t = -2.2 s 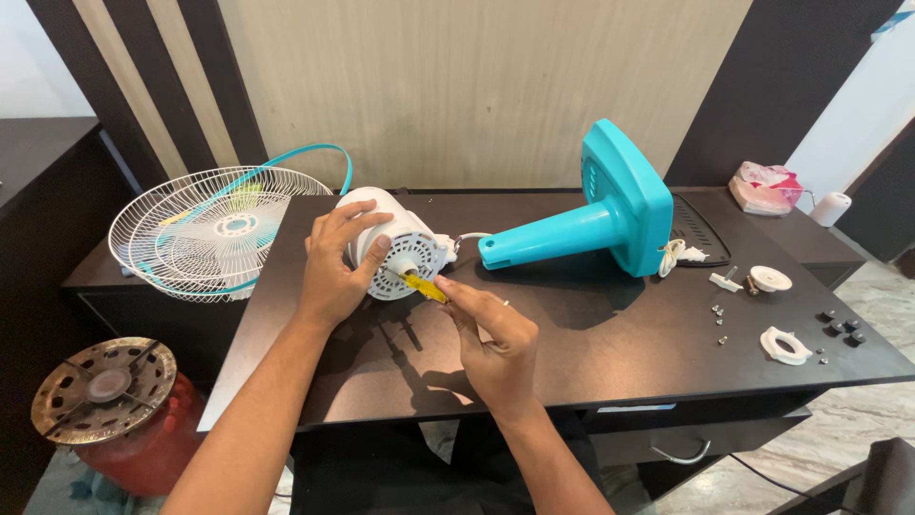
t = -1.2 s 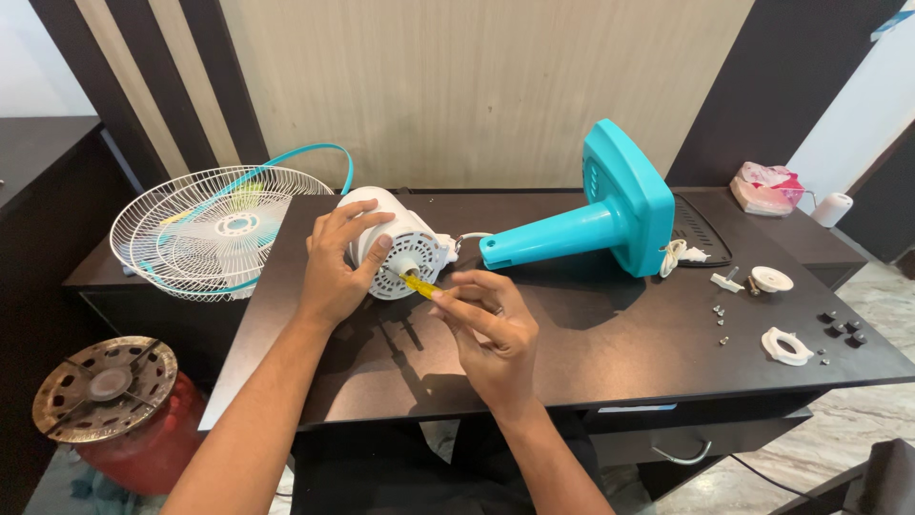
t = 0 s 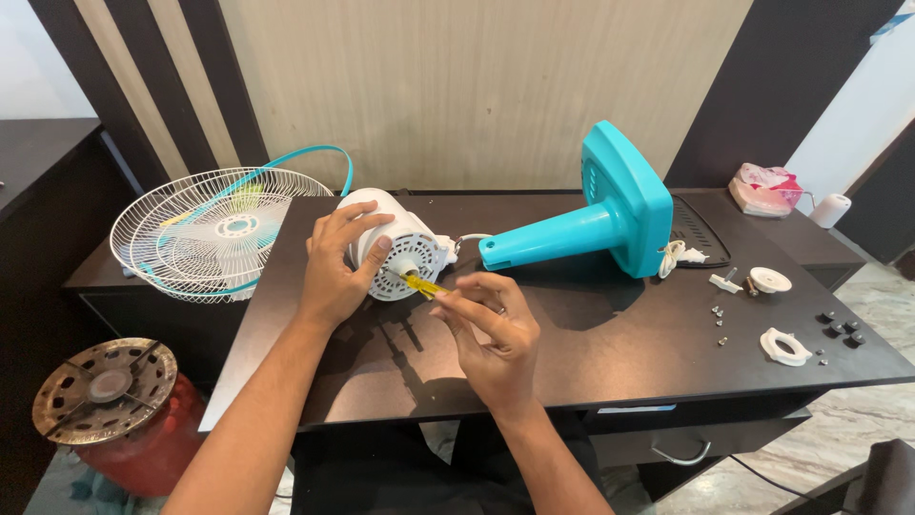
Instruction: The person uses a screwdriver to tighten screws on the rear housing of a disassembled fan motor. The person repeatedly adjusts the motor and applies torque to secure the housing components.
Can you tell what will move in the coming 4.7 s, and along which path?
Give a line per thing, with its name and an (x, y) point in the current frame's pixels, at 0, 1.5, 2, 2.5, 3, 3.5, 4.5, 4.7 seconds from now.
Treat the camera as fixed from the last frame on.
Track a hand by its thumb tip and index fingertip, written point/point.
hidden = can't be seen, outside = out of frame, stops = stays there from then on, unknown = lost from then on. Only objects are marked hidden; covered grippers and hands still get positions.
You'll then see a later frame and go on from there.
yellow-handled screwdriver: (422, 286) (427, 291) (426, 285) (427, 283) (462, 299) (457, 309) (452, 316) (453, 316)
right hand: (438, 309)/(436, 294) (436, 309)/(448, 297) (441, 307)/(444, 295) (445, 302)/(444, 293) (473, 287)/(477, 276) (462, 291)/(469, 283) stops

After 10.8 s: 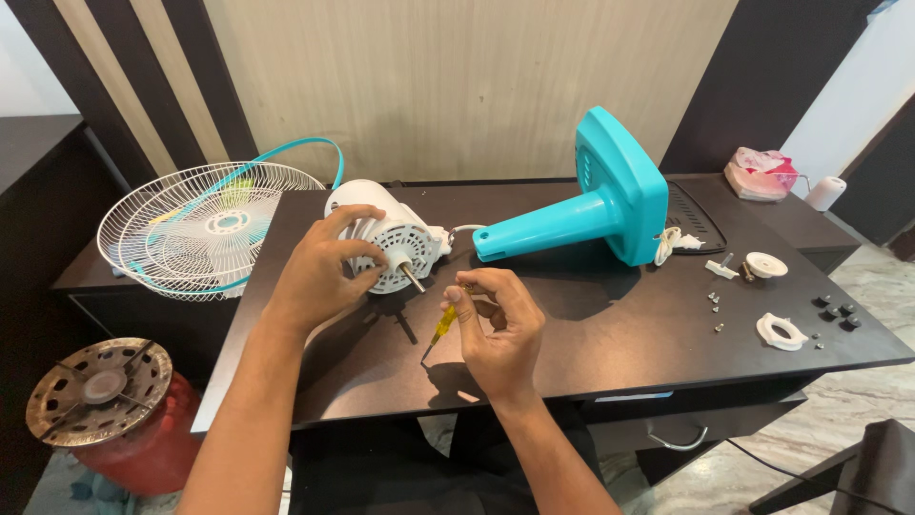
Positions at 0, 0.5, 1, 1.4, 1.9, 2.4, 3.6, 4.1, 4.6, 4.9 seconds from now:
yellow-handled screwdriver: (445, 322) (445, 321) (445, 323) (445, 324) (507, 299) (592, 326) (781, 357) (779, 359) (796, 358) (698, 348)
small metal screw: hidden hidden hidden hidden (466, 261) (558, 301) (731, 342) (731, 345) (737, 343) hidden
left hand: (383, 275)/(385, 264) (379, 275)/(388, 264) (374, 278)/(386, 265) (384, 274)/(387, 266) (452, 277)/(457, 259) (561, 307)/(562, 286) (580, 320)/(585, 301) (381, 261)/(375, 246) (382, 263)/(372, 272) (405, 263)/(409, 309)
right hand: (449, 290)/(454, 277) (449, 289)/(454, 277) (450, 290)/(453, 278) (449, 291)/(454, 278) (484, 285)/(485, 268) (554, 308)/(565, 295) (734, 342)/(748, 334) (731, 346)/(749, 341) (746, 343)/(785, 325) (718, 299)/(728, 279)

